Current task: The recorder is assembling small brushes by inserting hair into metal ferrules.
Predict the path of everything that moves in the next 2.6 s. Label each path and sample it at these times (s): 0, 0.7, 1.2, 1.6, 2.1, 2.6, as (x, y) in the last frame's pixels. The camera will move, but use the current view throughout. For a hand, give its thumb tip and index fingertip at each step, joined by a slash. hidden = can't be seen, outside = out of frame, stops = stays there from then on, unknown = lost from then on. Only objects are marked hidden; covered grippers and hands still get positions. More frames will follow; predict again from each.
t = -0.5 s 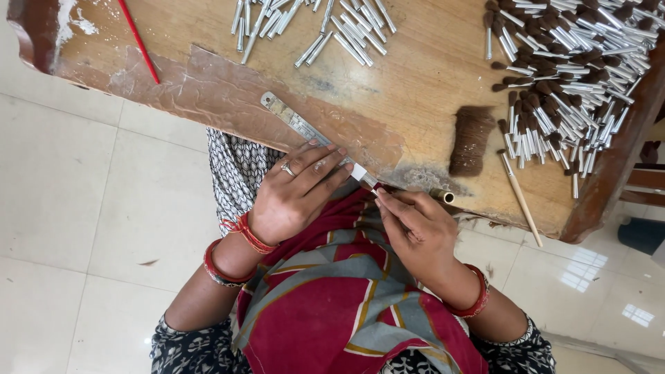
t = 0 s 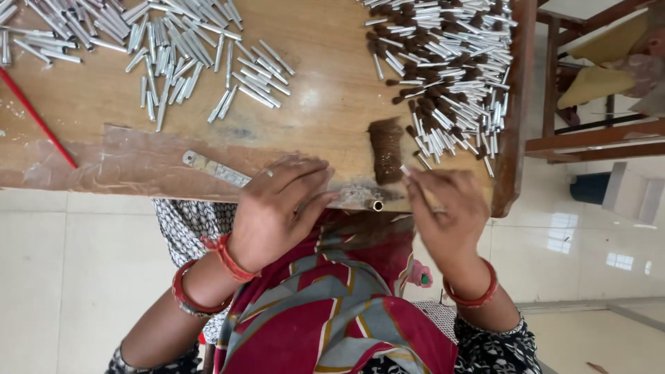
small tuft of brown hair: hidden hidden hidden (399, 188) (393, 202) (378, 219)
left hand: (330, 196)/(325, 176) (387, 173)/(398, 150) (389, 180)/(408, 122) (389, 183)/(405, 127) (399, 170)/(408, 123) (364, 223)/(361, 208)
right hand: (412, 184)/(413, 167) (420, 201)/(402, 182) (400, 203)/(398, 190) (403, 204)/(399, 193) (397, 207)/(396, 189) (392, 221)/(390, 210)

